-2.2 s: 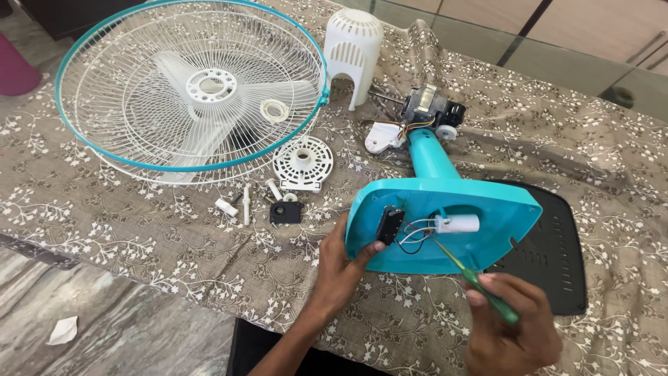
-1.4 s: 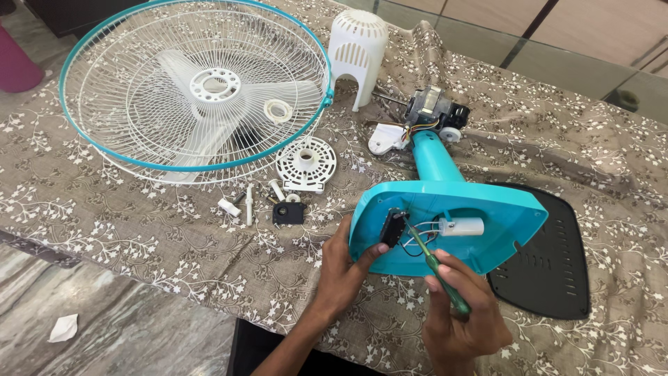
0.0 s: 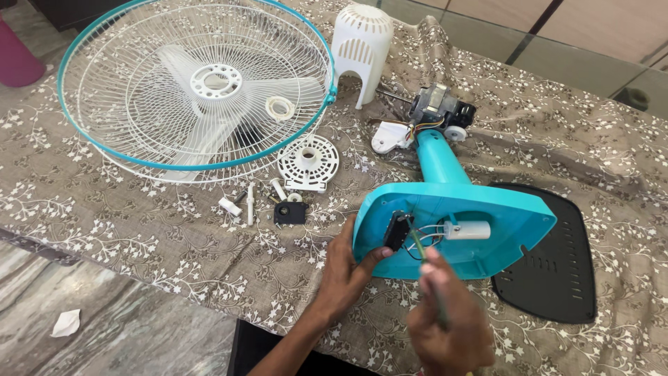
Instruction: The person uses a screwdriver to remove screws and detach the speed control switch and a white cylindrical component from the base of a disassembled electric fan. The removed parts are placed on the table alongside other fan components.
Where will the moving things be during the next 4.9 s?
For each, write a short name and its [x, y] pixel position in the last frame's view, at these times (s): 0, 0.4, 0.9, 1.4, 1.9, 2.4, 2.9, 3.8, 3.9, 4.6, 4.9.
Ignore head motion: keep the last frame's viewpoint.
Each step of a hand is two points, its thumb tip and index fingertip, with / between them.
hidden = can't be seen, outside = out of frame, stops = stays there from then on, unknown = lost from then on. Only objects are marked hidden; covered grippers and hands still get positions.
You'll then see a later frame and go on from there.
green-handled screwdriver: [429, 274] [426, 271] [441, 279] [441, 282] [439, 281] [421, 281] [442, 279] [454, 272] [454, 272] [461, 269] [445, 260]
small metal screw: [408, 218] [410, 219] [420, 227] [424, 227] [423, 227] [424, 228] [422, 226] [419, 226] [419, 227] [421, 228] hidden
left hand: [391, 247]/[372, 220] [392, 249]/[375, 223] [401, 255]/[388, 230] [402, 257]/[383, 232] [402, 257]/[393, 228] [402, 258]/[396, 227] [402, 258]/[393, 224] stops
right hand: [423, 276]/[440, 268] [414, 281]/[433, 283] [427, 278]/[455, 288] [426, 282]/[457, 290] [424, 276]/[453, 288] [408, 299]/[418, 287] [427, 292]/[445, 294] [447, 291]/[473, 290] [454, 283]/[474, 280] [434, 246]/[442, 245] [420, 229]/[432, 228]

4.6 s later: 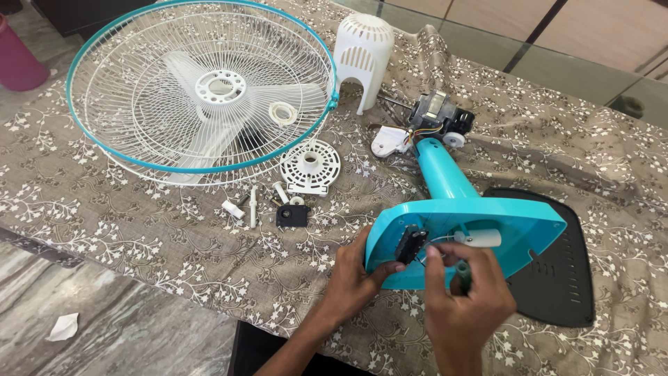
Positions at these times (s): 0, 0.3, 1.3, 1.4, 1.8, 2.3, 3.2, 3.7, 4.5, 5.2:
green-handled screwdriver: [461, 275] [446, 265] [450, 270] [452, 272] [454, 271] [450, 273] [446, 271] [448, 268] [444, 270] [452, 281]
right hand: [435, 252]/[443, 250] [422, 234]/[434, 234] [423, 234]/[434, 240] [423, 236]/[434, 238] [421, 237]/[439, 241] [423, 239]/[436, 238] [420, 240]/[435, 238] [420, 234]/[435, 238] [421, 243]/[430, 237] [422, 244]/[430, 239]

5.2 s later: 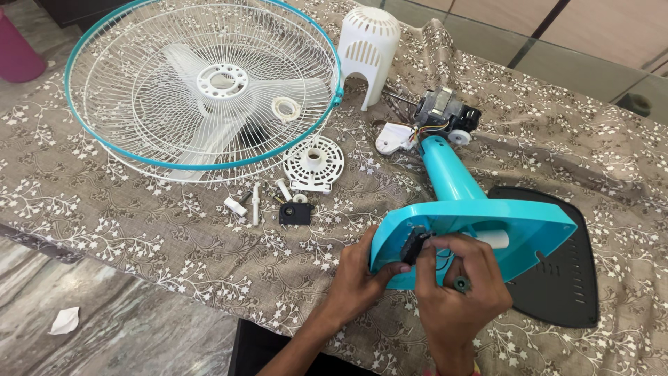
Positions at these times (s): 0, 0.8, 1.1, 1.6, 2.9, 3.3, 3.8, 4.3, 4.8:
green-handled screwdriver: [460, 283] [429, 302] [422, 303] [408, 303] [444, 300] [442, 312] [441, 319] [426, 326] [430, 326]
small metal screw: [429, 238] [387, 273] [376, 278] hidden hidden hidden hidden hidden hidden
left hand: [410, 266]/[394, 235] [383, 278]/[382, 268] [372, 277]/[372, 270] [341, 276]/[342, 272] [382, 274]/[362, 231] [404, 271]/[387, 226] [409, 273]/[393, 239] [411, 276]/[400, 237] [411, 277]/[398, 235]
right hand: [430, 244]/[438, 239] [390, 282]/[402, 274] [383, 283]/[398, 276] [368, 291]/[381, 277] [464, 307]/[464, 301] [440, 320]/[445, 306] [437, 318]/[443, 316] [418, 328]/[429, 330] [427, 327]/[438, 328]

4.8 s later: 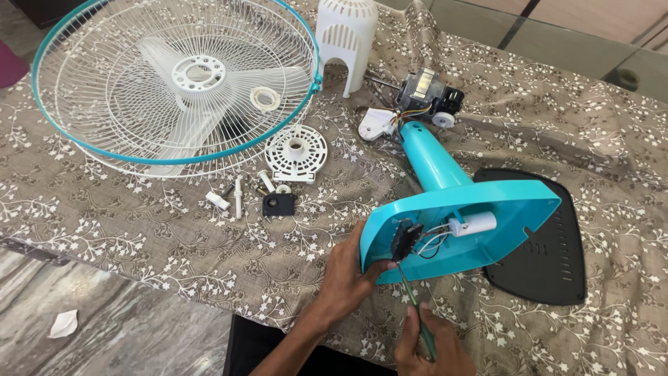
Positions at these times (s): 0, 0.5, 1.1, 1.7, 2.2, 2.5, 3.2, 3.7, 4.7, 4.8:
green-handled screwdriver: [419, 313] [422, 307] [432, 301] [461, 320] [436, 298] [432, 293] [423, 293] [425, 288] [429, 298] [430, 299]
left hand: [397, 266]/[383, 224] [396, 263]/[381, 222] [396, 264]/[382, 225] [401, 267]/[385, 231] [387, 275]/[386, 233] [386, 275]/[384, 227] [383, 278]/[385, 230] [388, 275]/[386, 233] [393, 268]/[389, 228] [392, 268]/[388, 226]
right hand: [416, 314]/[426, 315] [423, 320]/[416, 317] [446, 293]/[451, 295] [459, 303]/[459, 302] [408, 271]/[419, 268] stops

